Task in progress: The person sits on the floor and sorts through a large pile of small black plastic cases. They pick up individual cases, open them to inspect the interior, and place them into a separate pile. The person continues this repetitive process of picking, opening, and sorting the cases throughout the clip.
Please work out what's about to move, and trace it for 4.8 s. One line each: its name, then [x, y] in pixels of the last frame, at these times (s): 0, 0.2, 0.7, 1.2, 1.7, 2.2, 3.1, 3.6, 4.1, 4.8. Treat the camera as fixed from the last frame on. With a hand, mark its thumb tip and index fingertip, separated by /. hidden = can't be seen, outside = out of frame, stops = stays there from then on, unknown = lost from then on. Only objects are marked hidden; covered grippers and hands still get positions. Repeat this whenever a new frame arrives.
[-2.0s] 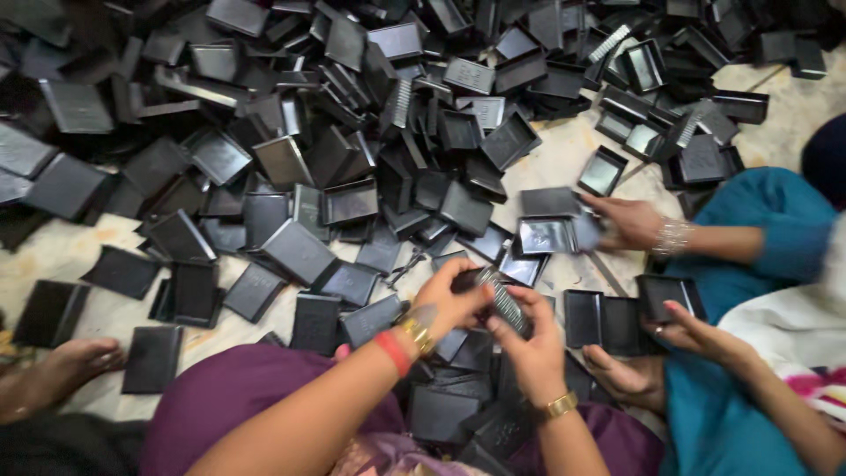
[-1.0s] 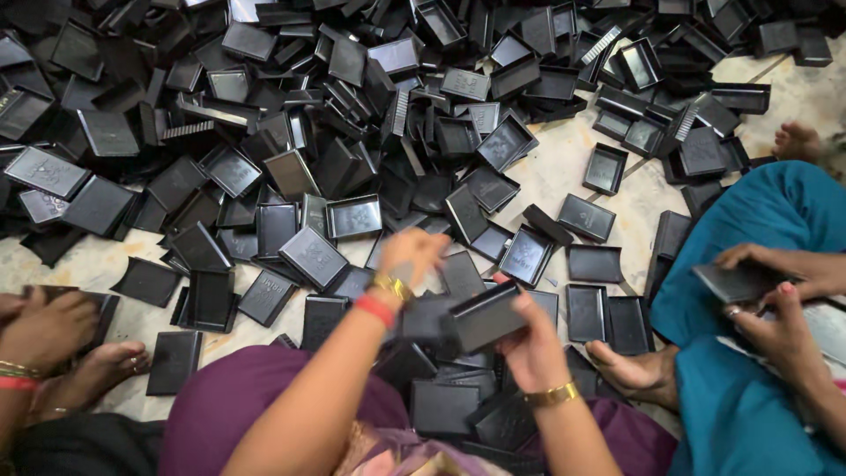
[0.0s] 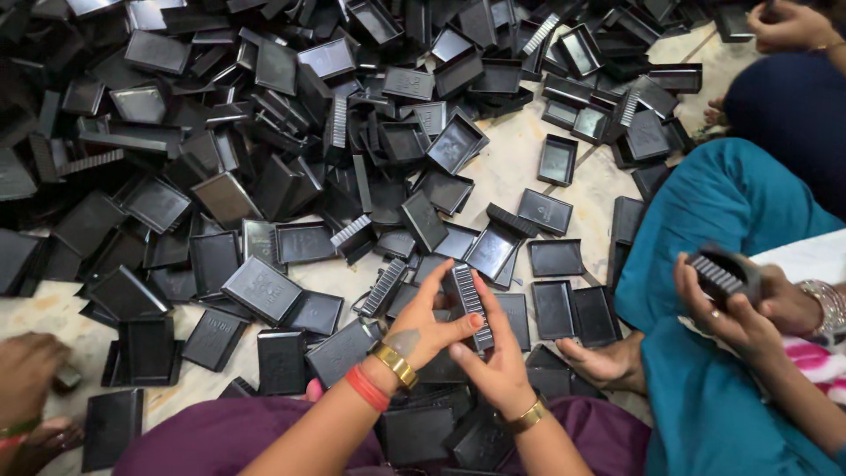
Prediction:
black plastic case with ribbed edge: [469, 307] [467, 313] [416, 356] [416, 356] [416, 356] hidden hidden hidden hidden hidden
black ribbed case half: hidden hidden hidden [478, 304] [469, 307] [451, 295] [481, 308] [452, 310] [448, 292] [447, 302]
black plastic case lid: hidden hidden hidden hidden [348, 182] [432, 292] [444, 308] [437, 306] [443, 295] [444, 306]
left hand: [480, 320]/[449, 260] [467, 286]/[441, 274] [371, 229]/[367, 226] [343, 208]/[350, 185] [374, 195]/[368, 186] [430, 306]/[417, 263] [444, 298]/[451, 292] [436, 297]/[424, 273] [409, 261]/[412, 260] [433, 284]/[424, 263]
right hand: [458, 348]/[478, 283] [475, 322]/[478, 291] [449, 317]/[450, 296] [512, 287]/[461, 277] [491, 283]/[453, 280] [450, 316]/[449, 274] [499, 303]/[480, 276] [434, 342]/[446, 296] [449, 317]/[462, 274] [473, 302]/[463, 286]

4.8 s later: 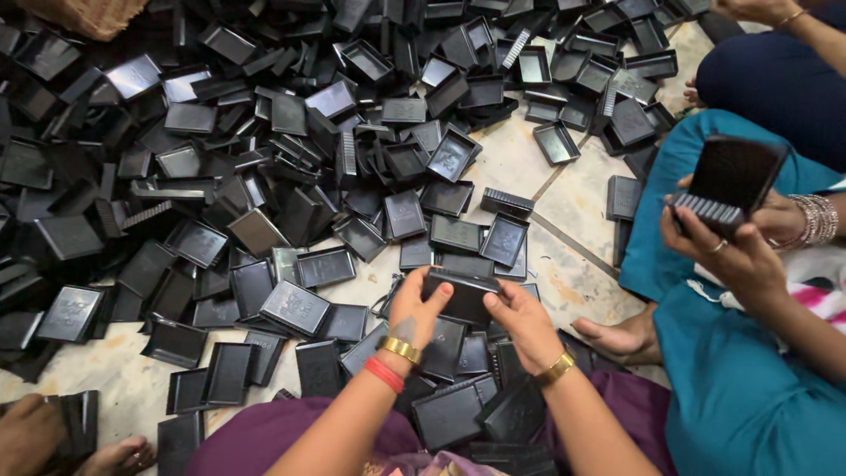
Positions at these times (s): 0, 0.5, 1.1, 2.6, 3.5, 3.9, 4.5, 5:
black ribbed case half: [463, 296] [480, 312] [429, 339] [429, 339] hidden hidden hidden hidden
black plastic case lid: [460, 300] [477, 316] [429, 339] [429, 339] hidden hidden hidden hidden
black plastic case lid: [404, 214] [404, 214] [405, 209] [460, 257] [460, 298] [452, 312] [443, 398] hidden
black ribbed case half: hidden hidden hidden [478, 296] [484, 296] [461, 308] [443, 398] hidden
left hand: [451, 287]/[440, 270] [465, 315]/[462, 300] [418, 231]/[383, 199] [444, 264]/[455, 241] [450, 313]/[448, 292] [465, 306]/[429, 271] [338, 269]/[339, 272] [323, 212]/[306, 193]
right hand: [489, 298]/[480, 285] [514, 285]/[493, 278] [446, 345]/[442, 341] [493, 285]/[497, 262] [492, 310]/[486, 280] [463, 348]/[469, 301] [469, 357]/[456, 357] [503, 303]/[497, 290]

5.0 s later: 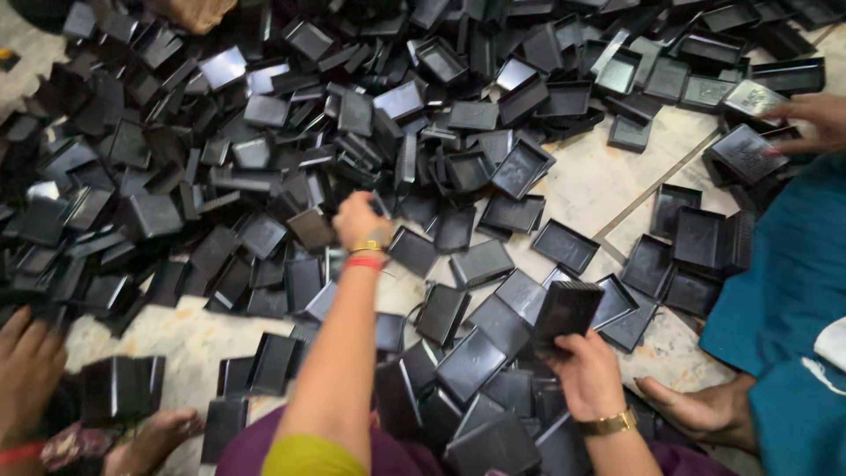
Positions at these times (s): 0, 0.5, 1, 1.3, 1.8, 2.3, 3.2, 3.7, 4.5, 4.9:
black ribbed case half: [566, 317] [521, 313] [503, 322] [508, 338] [491, 433] stops
black plastic case lid: [374, 206] [481, 303] [492, 325] [506, 341] [491, 433] stops
black ribbed case half: hidden hidden hidden hidden hidden [561, 333] [582, 287] [541, 287] [525, 301] [536, 288]
black plastic case lid: hidden hidden hidden hidden [412, 242] [416, 246] [425, 255] [505, 268] [508, 301] [518, 302]
left hand: [382, 213]/[368, 192] [496, 320]/[479, 283] [495, 312]/[482, 294] [507, 305]/[483, 310] [432, 273]/[424, 268] [434, 281]/[427, 255] [434, 265]/[415, 233] [481, 268]/[486, 256] [515, 317]/[504, 245] [521, 322]/[514, 250]
right hand: [560, 336]/[556, 319] [535, 336]/[536, 306] [504, 364]/[514, 314] [521, 349]/[524, 325] [524, 355]/[513, 328] [570, 322]/[574, 298] [603, 272]/[576, 267] [549, 286]/[535, 265] [532, 303]/[527, 271] [547, 291]/[536, 264]

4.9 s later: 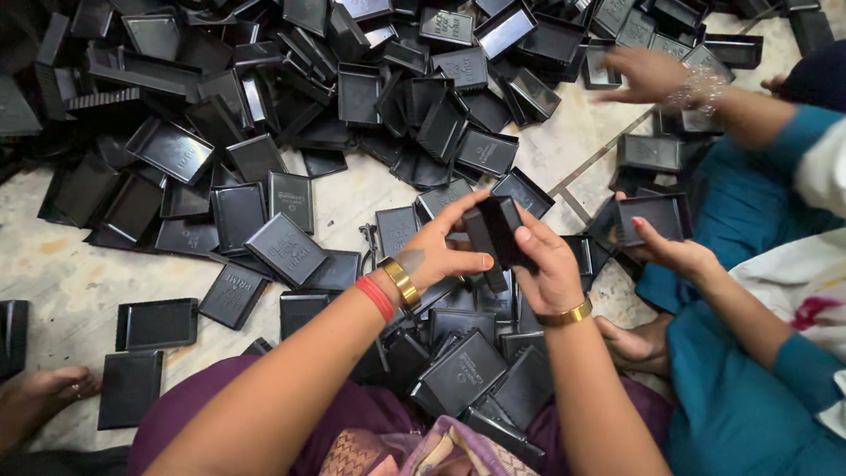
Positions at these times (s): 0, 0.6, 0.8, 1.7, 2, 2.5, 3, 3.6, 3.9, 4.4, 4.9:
black ribbed case half: [502, 231] [486, 230] [514, 348] hidden hidden hidden hidden hidden hidden hidden hidden
black plastic case lid: [484, 245] [486, 234] [513, 351] hidden hidden hidden hidden hidden hidden hidden hidden
black plastic case half: hidden hidden hidden hidden [376, 166] [446, 243] [289, 147] [195, 135] [167, 124] hidden hidden
black plastic case half: hidden hidden hidden [482, 150] [482, 177] [497, 254] hidden hidden hidden hidden hidden
black plastic case with ribbed edge: hidden hidden hidden hidden hidden hidden hidden [371, 262] [410, 244] [477, 248] [518, 274]
left hand: [488, 265]/[482, 191] [470, 220]/[458, 215] [446, 223]/[447, 236] [374, 209]/[374, 182] [409, 201]/[397, 147] [432, 254]/[445, 196] [283, 142]/[274, 142] [184, 123]/[200, 130] [140, 118]/[166, 124] [491, 213]/[465, 188] [509, 245]/[515, 222]
right hand: [514, 235]/[501, 207] [506, 239]/[511, 206] [533, 296]/[511, 276] [470, 180]/[474, 120] [473, 205]/[473, 156] [496, 267]/[495, 212] [508, 267]/[514, 240] [363, 268]/[375, 222] [423, 237]/[427, 206] [522, 254]/[521, 205] [524, 293]/[523, 247]

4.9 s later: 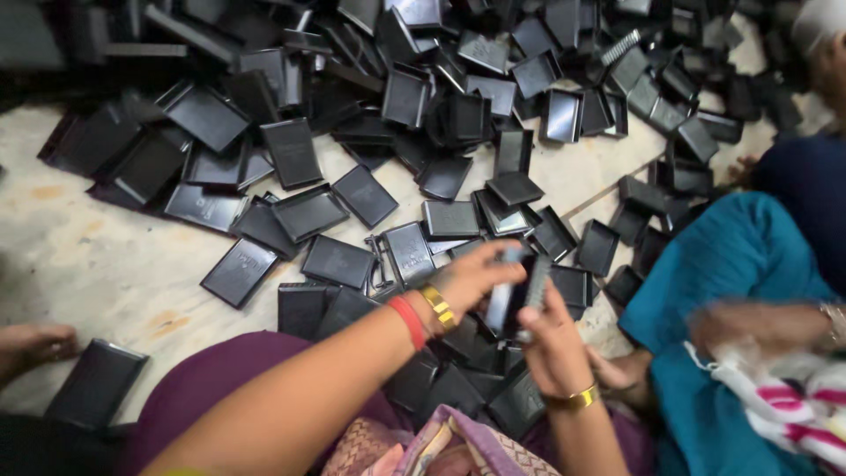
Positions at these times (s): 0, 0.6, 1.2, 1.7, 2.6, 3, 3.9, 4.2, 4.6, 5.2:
black plastic case with ribbed edge: [520, 294] [498, 295] [468, 398] hidden hidden hidden hidden hidden hidden hidden
black ribbed case half: hidden hidden hidden [499, 242] [534, 262] [549, 266] [478, 263] [474, 269] [443, 310] [437, 316]
black plastic case lid: hidden hidden hidden hidden [445, 179] [444, 181] [458, 267] [461, 268] [442, 312] [437, 316]
left hand: [514, 265]/[519, 245] [497, 278]/[480, 234] [513, 324]/[482, 343] [430, 240]/[427, 204] [493, 250]/[499, 258] [452, 218]/[439, 190] [467, 253]/[456, 214] [461, 255]/[450, 222] [461, 257]/[439, 274] [409, 223]/[387, 183]
right hand: [525, 312]/[526, 269] [507, 314]/[515, 273] [586, 289]/[546, 286] [488, 260]/[517, 233] [538, 275]/[534, 244] [560, 280]/[550, 239] [490, 277]/[474, 247] [489, 269]/[463, 254] [462, 329]/[456, 313] [479, 281]/[476, 263]

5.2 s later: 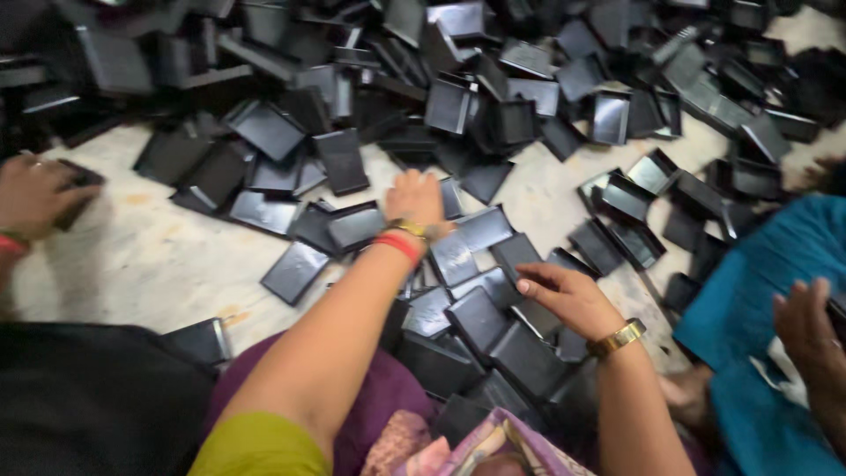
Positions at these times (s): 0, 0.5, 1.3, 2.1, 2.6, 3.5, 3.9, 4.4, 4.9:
black ribbed case half: hidden [459, 266] [551, 233] [525, 274] [518, 326] [521, 366] stops
black plastic case lid: hidden hidden [495, 202] [514, 275] [518, 326] [521, 366] stops
black ribbed case half: hidden hidden hidden [598, 245] [598, 245] [571, 238] [578, 208] [511, 234] [508, 238]
black plastic case lid: hidden [380, 214] [380, 214] [380, 214] [380, 214] [417, 215] [412, 203] [489, 215] [496, 237]
left hand: [450, 228]/[430, 189] [449, 262]/[432, 228] [500, 198]/[501, 203] [518, 282]/[514, 255] [537, 285]/[500, 288] [432, 215]/[406, 193] [418, 224]/[409, 188] [505, 228]/[486, 200] [509, 225]/[496, 207]
right hand: [522, 287]/[518, 269] [462, 272]/[455, 253] [572, 226]/[582, 191] [527, 309]/[540, 264] [573, 304]/[531, 308] [589, 217]/[590, 216] [559, 216]/[583, 195] [523, 246]/[523, 217] [491, 277]/[514, 233]

